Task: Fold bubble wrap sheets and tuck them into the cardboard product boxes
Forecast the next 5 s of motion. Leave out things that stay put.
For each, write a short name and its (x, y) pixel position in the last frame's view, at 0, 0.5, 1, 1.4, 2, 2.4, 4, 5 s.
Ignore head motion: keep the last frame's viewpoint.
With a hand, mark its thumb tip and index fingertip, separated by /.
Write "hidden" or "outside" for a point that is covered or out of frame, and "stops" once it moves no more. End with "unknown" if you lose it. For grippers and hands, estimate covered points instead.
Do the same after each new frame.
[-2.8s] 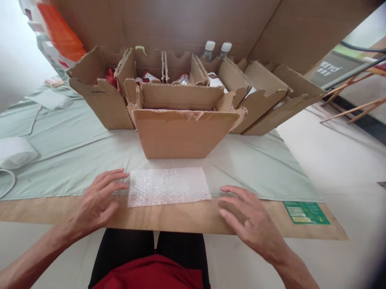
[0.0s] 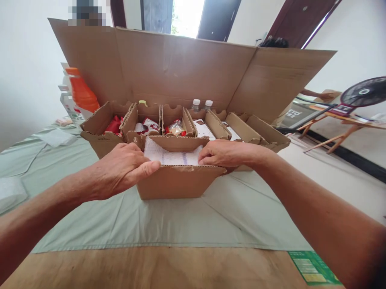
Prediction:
bubble wrap sheet: (174, 155) (179, 160) (177, 155) (177, 155) (172, 179) (168, 173) (60, 131) (75, 118)
open cardboard product box: (176, 173) (176, 173) (176, 173) (177, 171) (175, 189) (175, 184) (61, 145) (68, 139)
left hand: (159, 164)/(140, 178) (159, 154)/(148, 160) (151, 155)/(151, 158) (136, 181)/(128, 159) (139, 210)/(122, 173) (131, 212)/(112, 167) (78, 174)/(43, 155) (93, 168)/(89, 155)
right hand: (209, 161)/(207, 171) (204, 159)/(190, 155) (216, 149)/(209, 151) (213, 183)/(214, 170) (207, 206)/(216, 175) (216, 205)/(219, 174) (90, 179)/(91, 170) (79, 206)/(74, 197)

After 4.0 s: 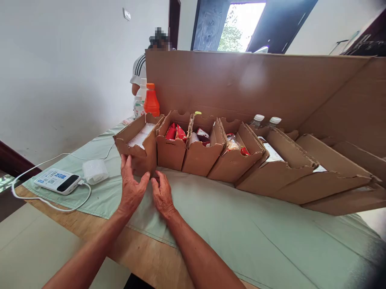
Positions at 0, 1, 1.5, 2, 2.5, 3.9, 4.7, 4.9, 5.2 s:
bubble wrap sheet: (142, 136) (149, 131) stops
left hand: (147, 173)/(130, 153) (153, 170)/(150, 157) (156, 181)/(153, 168) (150, 216)/(151, 199) (182, 218)/(183, 197) (198, 221)/(196, 204) stops
right hand: (152, 179)/(151, 171) (141, 199)/(137, 191) (131, 268)/(135, 237) outside/(219, 264) outside/(306, 281) outside/(298, 275) outside/(304, 279) stops

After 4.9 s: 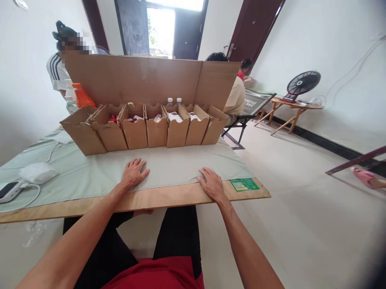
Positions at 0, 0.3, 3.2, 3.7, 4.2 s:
bubble wrap sheet: hidden hidden hidden (192, 116) (155, 143)

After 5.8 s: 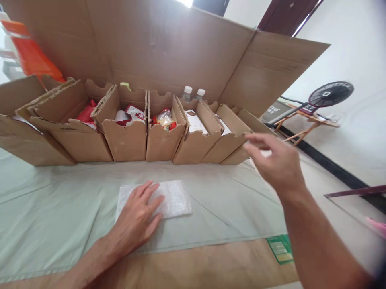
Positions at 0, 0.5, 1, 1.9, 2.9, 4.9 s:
bubble wrap sheet: (156, 201) (154, 213) (154, 213) (154, 213) hidden hidden
bubble wrap sheet: hidden hidden hidden (146, 203) (139, 228) (139, 228)
left hand: (155, 210)/(163, 200) (163, 224)/(162, 223) (160, 221)/(162, 222) unknown

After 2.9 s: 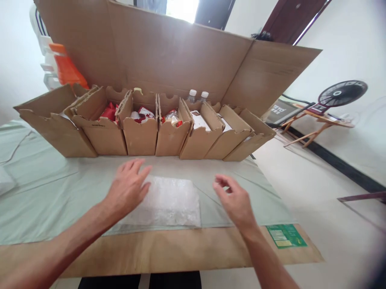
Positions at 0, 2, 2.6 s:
left hand: (146, 180)/(151, 168) (162, 196)/(162, 186) (141, 167)/(154, 161)
right hand: (214, 183)/(213, 178) (193, 113)/(197, 115) (162, 198)/(152, 197)

